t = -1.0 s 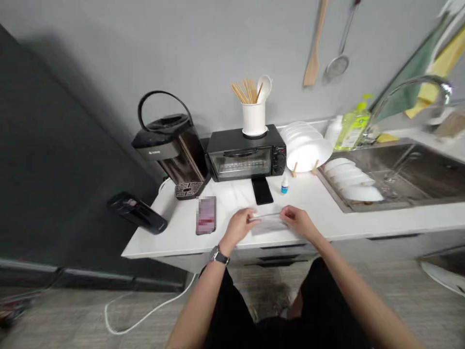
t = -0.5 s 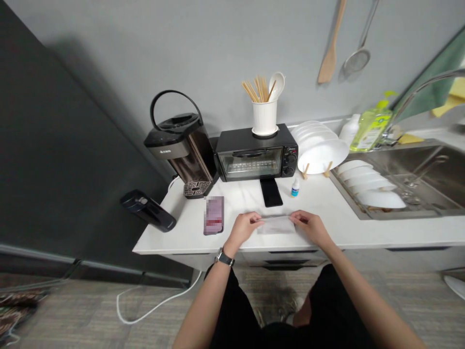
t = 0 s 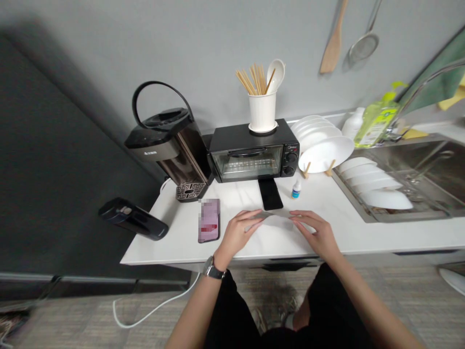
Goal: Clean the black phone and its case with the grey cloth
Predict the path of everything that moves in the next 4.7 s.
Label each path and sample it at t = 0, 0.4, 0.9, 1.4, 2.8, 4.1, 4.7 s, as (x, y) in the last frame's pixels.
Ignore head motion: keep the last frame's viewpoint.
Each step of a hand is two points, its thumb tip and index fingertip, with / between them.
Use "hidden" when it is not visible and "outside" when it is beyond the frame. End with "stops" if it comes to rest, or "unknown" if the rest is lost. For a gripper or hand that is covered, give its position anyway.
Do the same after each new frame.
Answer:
grey cloth: (277, 221) (273, 239) (274, 233) stops
small white bottle with blue label: (296, 189) (296, 189) (296, 189) (296, 189) (352, 289) (285, 218) hidden
left hand: (261, 224)/(266, 221) (262, 247)/(267, 230) (271, 245)/(270, 219) (273, 228)/(269, 203) (199, 313)/(212, 316) (268, 294)/(270, 299) (266, 297)/(267, 300)
right hand: (296, 223)/(290, 221) (291, 246)/(283, 233) (283, 235)/(277, 219) (284, 210)/(280, 207) (347, 295)/(333, 287) (285, 222)/(277, 216) (290, 224)/(278, 218)

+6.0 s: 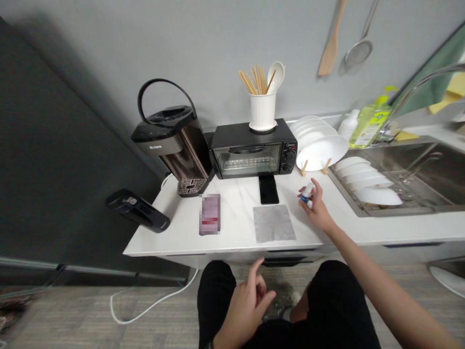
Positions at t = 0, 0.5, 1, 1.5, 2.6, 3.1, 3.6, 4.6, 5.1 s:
small white bottle with blue label: (307, 193) (306, 180) stops
black phone: (268, 189) (268, 189) (267, 186) (278, 235) (281, 325) (298, 327) (264, 226) (277, 185) (269, 188)
translucent black phone case: (268, 189) (268, 189) (267, 186) (278, 235) (282, 325) (317, 319) (305, 280) (307, 252) (255, 244)
left hand: (271, 292)/(263, 259) (252, 228)/(250, 219) (273, 200)/(260, 187) (269, 254)/(268, 224) (268, 340)/(268, 292) outside/(278, 293) (274, 242)/(257, 206) (273, 193)/(273, 178) (246, 263)/(241, 234)
right hand: (300, 201)/(311, 180) (315, 203)/(333, 189) (330, 311)/(326, 300) (303, 270)/(294, 254) (311, 308)/(286, 294) (326, 310)/(306, 277) (338, 276)/(328, 268) (342, 246)/(332, 242) (292, 217)/(291, 205)

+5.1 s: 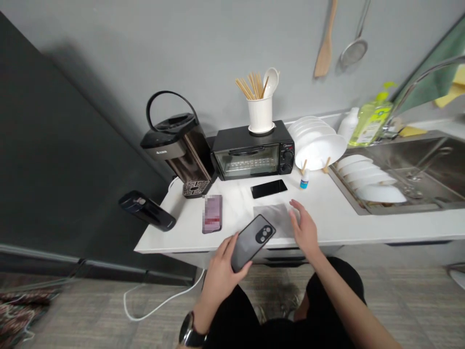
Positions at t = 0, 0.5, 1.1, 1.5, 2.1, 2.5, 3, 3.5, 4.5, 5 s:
grey cloth: (277, 219) (312, 200) (274, 217) (289, 207) (290, 208) (269, 220) (268, 214) (274, 209) (289, 209) (277, 218)
translucent black phone case: (253, 241) (267, 228) (287, 215) (277, 216) (278, 218) (286, 214) (286, 213) (285, 211) (281, 216) (284, 212)
left hand: (245, 260)/(239, 231) (262, 244)/(256, 217) (269, 229)/(269, 204) (277, 231)/(271, 204) (277, 231)/(271, 204) (270, 229)/(269, 205) (269, 228)/(270, 204) (272, 227)/(270, 204) (279, 231)/(270, 203) (275, 228)/(267, 201)
right hand: (288, 215)/(289, 204) (314, 209)/(316, 209) (265, 231)/(264, 220) (286, 224)/(288, 209) (291, 222)/(292, 209) (267, 238)/(265, 227) (263, 230)/(263, 220) (269, 222)/(273, 215) (284, 223)/(287, 213) (274, 232)/(276, 222)

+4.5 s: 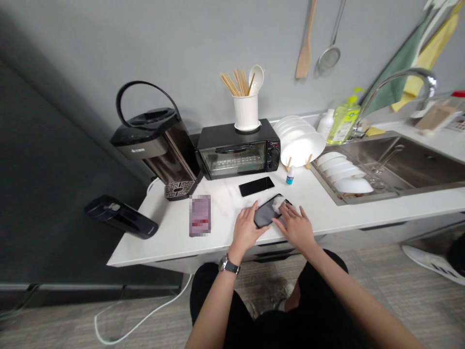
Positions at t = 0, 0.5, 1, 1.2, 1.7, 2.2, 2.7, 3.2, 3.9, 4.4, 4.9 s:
grey cloth: (278, 204) (266, 213) (259, 216) (280, 200) (268, 208) (256, 216) (261, 214) (263, 212) (257, 227) (256, 224) (261, 216)
left hand: (268, 226)/(258, 200) (264, 224)/(256, 198) (260, 224)/(255, 197) (267, 226)/(257, 197) (268, 228)/(255, 198) (260, 227)/(252, 199) (265, 227)/(258, 199) (264, 229)/(258, 200) (262, 233)/(257, 206) (262, 234)/(259, 209) (262, 233)/(259, 210)
right hand: (273, 218)/(275, 208) (264, 227)/(265, 217) (253, 239)/(257, 224) (273, 215)/(278, 201) (273, 228)/(271, 212) (255, 241)/(252, 224) (257, 234)/(258, 217) (258, 229)/(260, 213) (258, 245)/(256, 229) (253, 245)/(252, 226) (254, 238)/(259, 216)

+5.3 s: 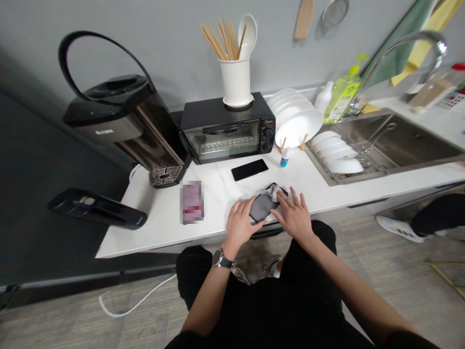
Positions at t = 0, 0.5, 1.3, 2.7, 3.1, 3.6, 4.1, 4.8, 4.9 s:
grey cloth: (275, 191) (265, 206) (267, 196) (254, 213) (267, 196) (275, 191) (264, 203) (275, 194) (270, 195)
right hand: (272, 210)/(275, 194) (268, 223)/(268, 206) (262, 209)/(266, 195) (248, 237)/(253, 226) (260, 209)/(266, 202) (272, 204)/(277, 199) (266, 217)/(269, 209) (273, 205)/(276, 199) (266, 203)/(272, 196)

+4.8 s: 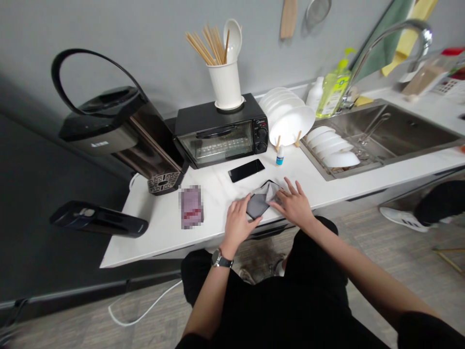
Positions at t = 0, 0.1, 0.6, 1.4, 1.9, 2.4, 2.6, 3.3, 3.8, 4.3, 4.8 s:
grey cloth: (272, 193) (268, 194) (264, 199) (264, 195) (266, 196) (255, 208) (267, 189) (264, 191) (269, 188) (254, 207) (251, 209)
right hand: (270, 204)/(273, 198) (263, 203)/(269, 195) (269, 210)/(270, 199) (259, 207)/(266, 193) (265, 208)/(269, 194) (258, 225)/(261, 214) (265, 201)/(271, 193) (258, 204)/(263, 195) (265, 204)/(271, 195) (254, 227)/(258, 217) (246, 237)/(250, 222)

